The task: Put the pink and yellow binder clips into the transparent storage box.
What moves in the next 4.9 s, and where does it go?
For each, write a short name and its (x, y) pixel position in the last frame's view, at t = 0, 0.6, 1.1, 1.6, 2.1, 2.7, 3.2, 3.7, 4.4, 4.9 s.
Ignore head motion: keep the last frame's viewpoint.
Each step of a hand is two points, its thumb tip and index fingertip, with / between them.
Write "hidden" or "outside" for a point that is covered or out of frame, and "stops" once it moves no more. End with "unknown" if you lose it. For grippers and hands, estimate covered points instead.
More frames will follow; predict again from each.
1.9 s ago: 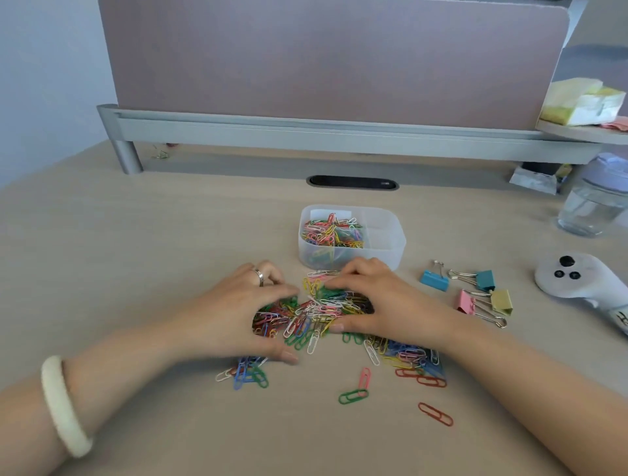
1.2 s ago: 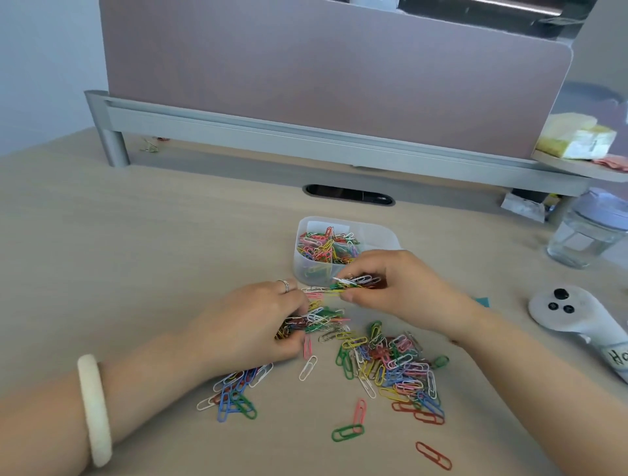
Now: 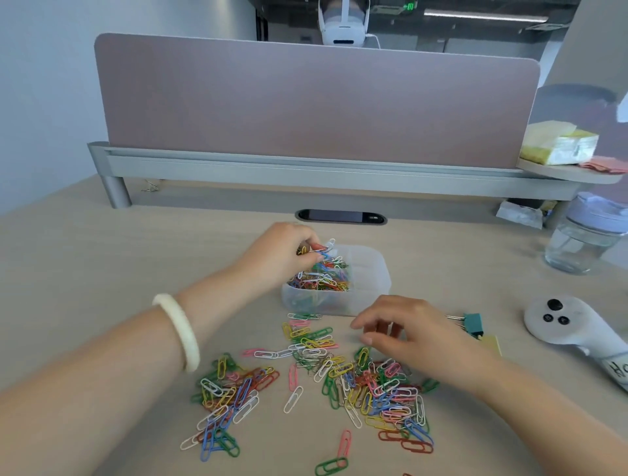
pile of colorful paper clips: (324, 373) (318, 373) (307, 387) (314, 373) (329, 376) (315, 373) (326, 368) (332, 348) (316, 340) (308, 339)
left hand: (321, 253)/(322, 247) (318, 250)/(318, 256) (282, 320)/(301, 297) (302, 422)/(305, 321) (324, 415)/(343, 332) (281, 397)/(293, 309) (328, 406)/(335, 330) (330, 352)/(324, 332) (309, 316)/(310, 306) (308, 318)/(308, 308)
right hand: (358, 336)/(347, 326) (316, 330)/(301, 312) (362, 372)/(338, 316) (323, 408)/(329, 315) (352, 382)/(342, 307) (339, 432)/(329, 316) (332, 407)/(324, 334) (338, 353)/(331, 338) (330, 271)/(331, 276) (307, 244)/(314, 241)

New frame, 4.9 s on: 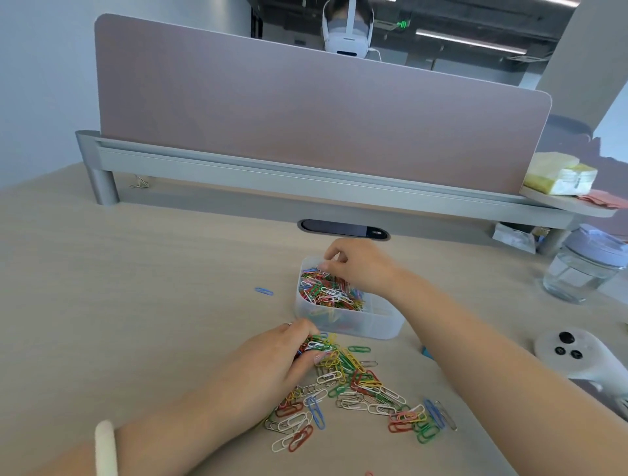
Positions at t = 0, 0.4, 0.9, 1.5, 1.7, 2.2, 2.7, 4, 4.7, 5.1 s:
pile of colorful paper clips: (329, 371) (334, 371) (330, 392) (330, 392) (330, 392) (328, 389) (352, 395) (339, 386) (341, 382) (336, 389)
left hand: (328, 347)/(325, 334) (326, 338)/(326, 329) (355, 281)/(349, 274) (336, 288)/(359, 276) (311, 261)/(334, 251) (296, 380)/(294, 306) (337, 426)/(338, 337) (344, 423)/(343, 360) (330, 394)/(323, 383) (327, 377)/(327, 368)
right hand: (319, 261)/(325, 257) (355, 276)/(341, 274) (358, 358)/(341, 362) (369, 369)/(352, 365) (373, 367)/(356, 364) (364, 364)/(341, 337) (384, 339)/(362, 327) (343, 414)/(329, 365) (356, 386)/(363, 387) (349, 298)/(380, 307)

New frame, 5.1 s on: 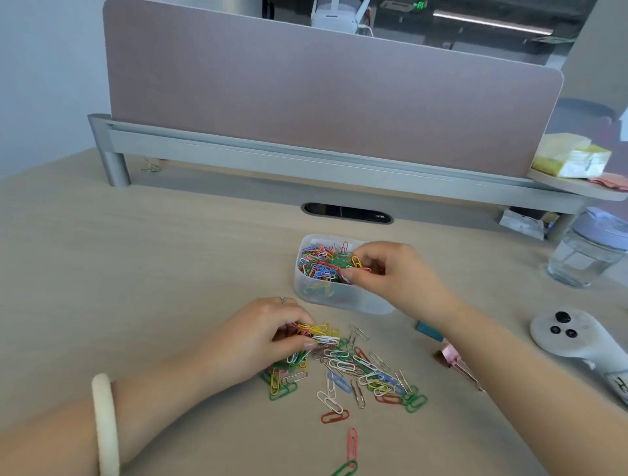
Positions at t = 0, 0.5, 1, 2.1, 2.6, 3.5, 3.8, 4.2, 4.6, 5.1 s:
pile of colorful paper clips: (329, 355) (330, 349) (341, 367) (341, 361) (336, 364) (334, 351) (325, 356) (323, 355) (330, 363) (330, 363)
left hand: (320, 344)/(321, 336) (317, 331)/(319, 317) (328, 241)/(325, 240) (308, 396)/(320, 314) (319, 415)/(332, 322) (320, 343)/(323, 346) (316, 327)/(318, 316) (314, 325)/(317, 312) (329, 256)/(330, 252) (318, 265)/(333, 260)
right hand: (344, 271)/(373, 279) (340, 250)/(328, 241) (398, 262)/(372, 258) (375, 429)/(362, 322) (364, 403)/(349, 322) (348, 348)/(348, 345) (347, 282)/(358, 288) (344, 266)/(334, 264) (369, 283)/(355, 283) (387, 393)/(369, 342)

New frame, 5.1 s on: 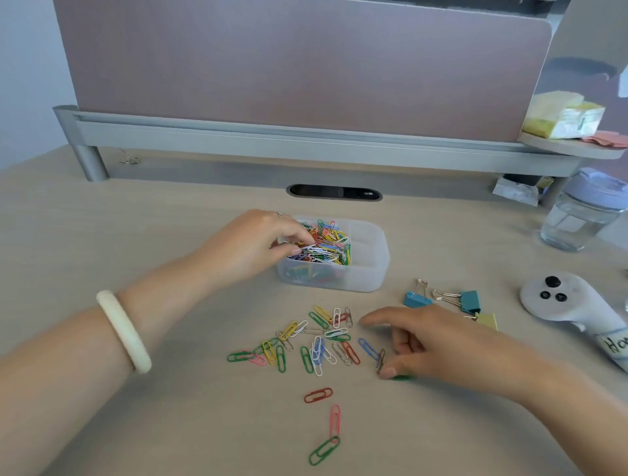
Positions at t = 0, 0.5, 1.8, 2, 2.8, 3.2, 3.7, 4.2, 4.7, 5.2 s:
pile of colorful paper clips: (312, 345) (305, 346) (312, 352) (317, 344) (317, 345) (308, 351) (310, 357) (310, 357) (310, 357) (312, 363)
left hand: (298, 248)/(313, 242) (269, 369)/(284, 322) (310, 371)/(313, 343) (314, 355)/(310, 337) (306, 343)/(299, 333) (295, 324)/(294, 310) (299, 282)/(289, 279) (300, 224)/(298, 232) (295, 335)/(303, 307) (297, 352)/(310, 327)
right hand: (371, 372)/(352, 322) (331, 337)/(314, 297) (323, 365)/(313, 336) (324, 355)/(319, 336) (340, 341)/(341, 341) (320, 222)/(325, 223) (332, 230)/(318, 229) (329, 306)/(329, 295) (357, 352)/(331, 320) (332, 409)/(316, 322)

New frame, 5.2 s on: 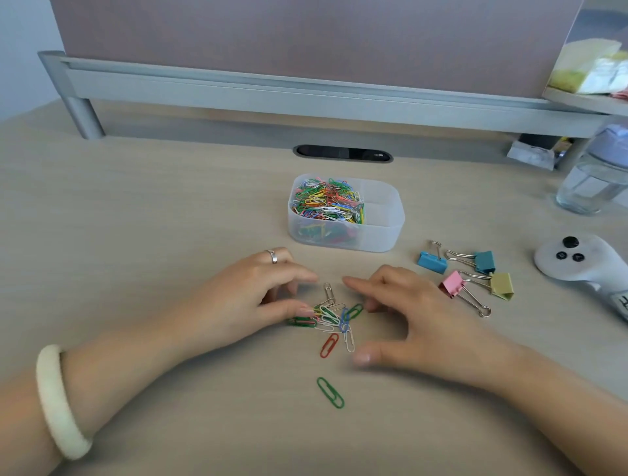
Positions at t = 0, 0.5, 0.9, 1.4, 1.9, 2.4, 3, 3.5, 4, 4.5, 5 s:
pile of colorful paper clips: (329, 317) (323, 309) (331, 305) (336, 295) (336, 294) (338, 294) (318, 299) stops
left hand: (316, 305)/(326, 283) (316, 346)/(328, 276) (333, 319)/(337, 297) (334, 297)/(324, 289) (330, 292)/(322, 289) (317, 190)/(311, 194) (317, 206)/(323, 208) (308, 208)/(308, 214) (283, 254)/(295, 243) (310, 287)/(302, 290) (315, 311)/(316, 285)
right hand: (353, 357)/(333, 277) (341, 333)/(331, 275) (338, 313)/(331, 293) (346, 295)/(343, 289) (350, 297)/(350, 295) (349, 297)/(353, 295) (349, 172)/(352, 173) (343, 182)/(330, 178) (353, 316)/(360, 290) (359, 301)/(363, 301) (332, 302)/(331, 289)

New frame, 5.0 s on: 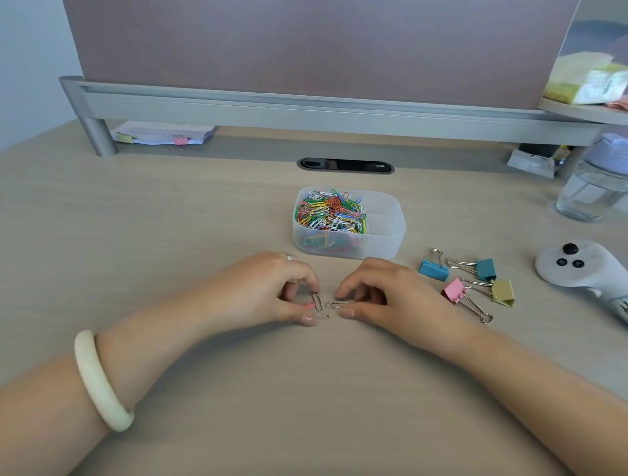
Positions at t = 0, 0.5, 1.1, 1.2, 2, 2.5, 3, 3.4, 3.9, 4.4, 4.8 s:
pile of colorful paper clips: (324, 307) (320, 312) (315, 306) (321, 305) (363, 294) (372, 293) (352, 199) (332, 205) stops
left hand: (320, 319)/(321, 293) (313, 311)/(308, 300) (302, 301)/(297, 297) (305, 300)/(297, 295) (352, 311)/(344, 300) (354, 312)/(350, 312) (338, 299)/(332, 302) (325, 274)/(318, 277) (314, 193)/(317, 196) (323, 200)/(326, 197) (315, 217)/(315, 215)
right hand: (337, 310)/(336, 297) (338, 309)/(342, 302) (320, 300)/(322, 296) (330, 296)/(333, 294) (377, 271)/(385, 277) (380, 273)/(385, 276) (358, 196)/(364, 203) (354, 192)/(346, 195) (362, 195)/(342, 195) (356, 193)/(335, 173) (342, 209)/(324, 207)

